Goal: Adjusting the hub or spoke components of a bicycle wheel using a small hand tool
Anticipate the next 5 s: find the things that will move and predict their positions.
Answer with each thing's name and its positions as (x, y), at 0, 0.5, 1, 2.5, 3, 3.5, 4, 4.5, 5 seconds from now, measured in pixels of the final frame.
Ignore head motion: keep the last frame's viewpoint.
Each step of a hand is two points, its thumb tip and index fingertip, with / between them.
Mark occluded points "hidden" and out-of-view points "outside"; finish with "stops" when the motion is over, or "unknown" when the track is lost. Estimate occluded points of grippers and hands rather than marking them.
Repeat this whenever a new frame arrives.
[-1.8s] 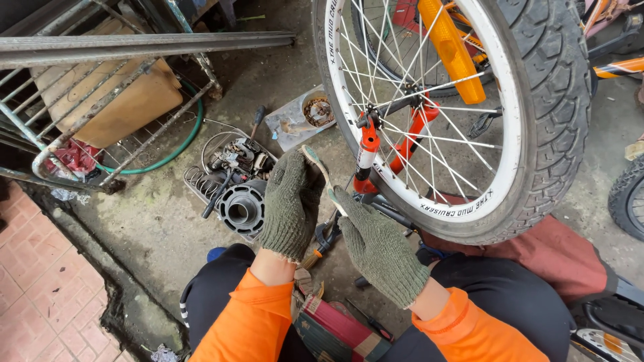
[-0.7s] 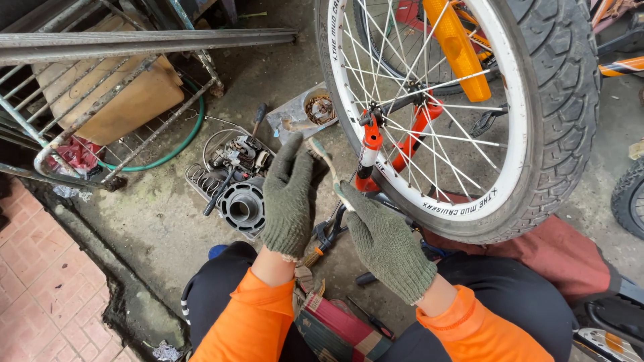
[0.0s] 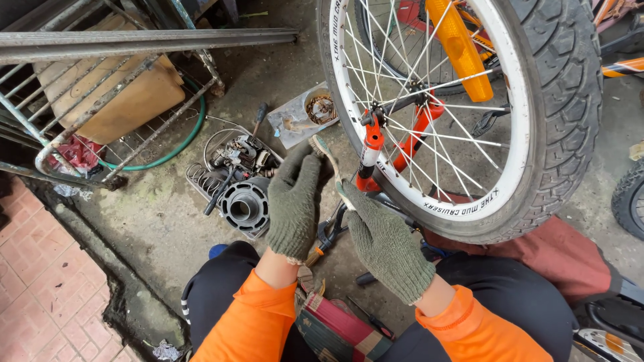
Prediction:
white and green toothbrush: (337, 173) (329, 177) (326, 181) (327, 178) (333, 174) (332, 176) (324, 182) (326, 179) (333, 175)
small metal nut: (312, 142) (303, 146) (292, 143) hidden hidden hidden (297, 147) hidden hidden
left hand: (309, 157)/(305, 140) (298, 153)/(298, 147) (288, 155)/(294, 143) (298, 155)/(310, 148) (308, 160)/(322, 154) (301, 161)/(315, 150) (293, 157)/(303, 150) (298, 156)/(307, 153) (307, 161)/(315, 150)
right hand: (352, 222)/(344, 187) (347, 225)/(338, 191) (346, 228)/(336, 196) (344, 226)/(337, 192) (348, 223)/(341, 192) (345, 225)/(339, 192) (340, 229)/(332, 194) (343, 228)/(334, 192) (345, 225)/(339, 190)

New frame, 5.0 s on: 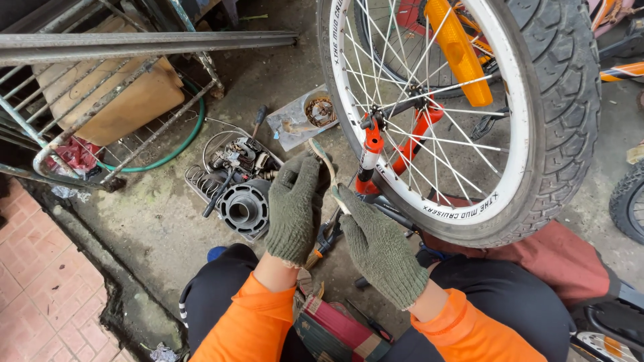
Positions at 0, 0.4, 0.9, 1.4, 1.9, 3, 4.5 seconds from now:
left hand: (307, 162)/(315, 152) (307, 161)/(317, 152) (296, 155)/(306, 149) (292, 156)/(302, 149) (307, 162)/(321, 157) (293, 156)/(305, 151) (293, 153)/(296, 142)

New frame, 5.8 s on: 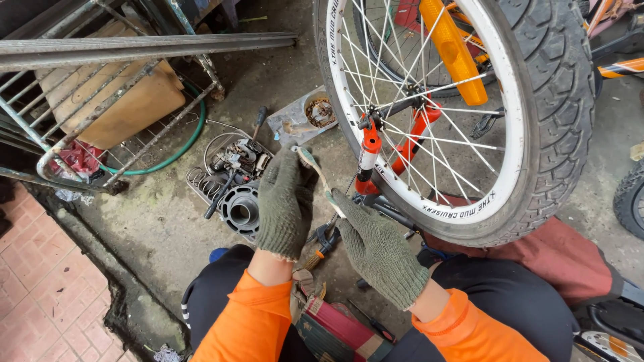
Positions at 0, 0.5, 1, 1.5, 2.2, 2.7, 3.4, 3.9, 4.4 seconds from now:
left hand: (293, 155)/(303, 146) (304, 162)/(316, 152) (306, 153)/(307, 150) (294, 154)/(298, 143) (299, 157)/(306, 143) (294, 156)/(305, 143) (295, 154)/(305, 147) (296, 156)/(308, 151) (313, 156)/(315, 155)

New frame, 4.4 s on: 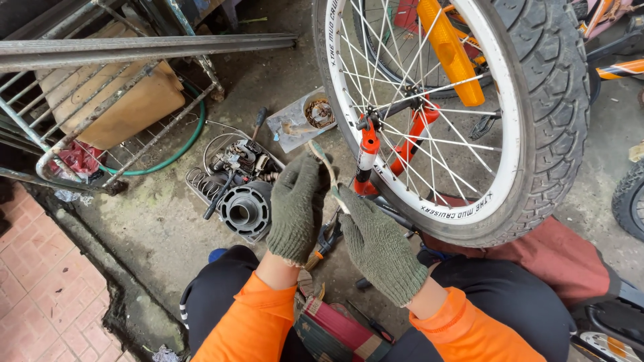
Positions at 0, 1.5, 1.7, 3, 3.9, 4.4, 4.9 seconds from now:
left hand: (313, 156)/(315, 154) (309, 151)/(310, 147) (307, 146)/(306, 142) (314, 158)/(314, 155) (309, 148)/(308, 147) (298, 150)/(301, 146) (314, 157)/(311, 144)

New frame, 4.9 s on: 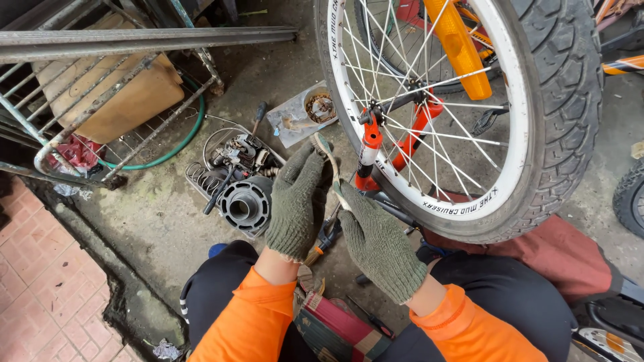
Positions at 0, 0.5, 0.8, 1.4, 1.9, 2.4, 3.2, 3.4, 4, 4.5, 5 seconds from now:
white and green toothbrush: (336, 172) (330, 177) (334, 172) (326, 177) (334, 172) (324, 179) (335, 172) (334, 171) (339, 168) (335, 173) (330, 178)
small metal nut: (313, 140) (307, 143) (313, 141) (299, 144) (300, 145) (302, 146) (312, 139) (315, 137) hidden hidden (308, 140)
left hand: (315, 155)/(313, 142) (304, 156)/(310, 137) (311, 159)/(320, 142) (302, 151)/(303, 139) (308, 155)/(321, 145) (299, 153)/(310, 142) (319, 152)/(323, 150) (315, 145)/(318, 143) (325, 147)/(326, 145) (313, 150)/(323, 139) (306, 149)/(317, 138)

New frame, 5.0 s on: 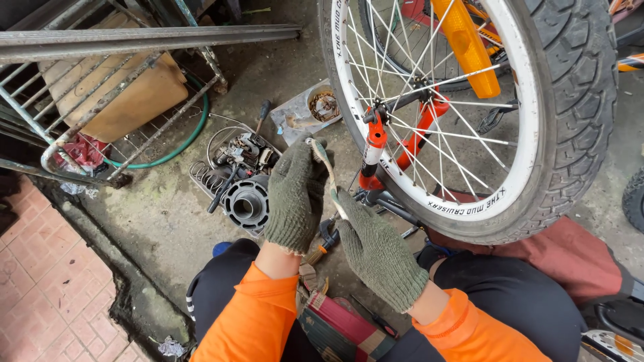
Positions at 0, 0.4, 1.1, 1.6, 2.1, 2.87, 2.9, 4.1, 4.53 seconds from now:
small metal nut: (309, 141) (293, 138) (307, 146) (307, 145) (305, 145) (304, 147) stops
left hand: (307, 149)/(318, 139) (290, 143)/(297, 134) (307, 154)/(316, 154) (306, 155)/(318, 151) (302, 156)/(317, 148) (300, 160)/(310, 149) (296, 159)/(306, 148) (302, 157)/(313, 150) (295, 158)/(306, 150)

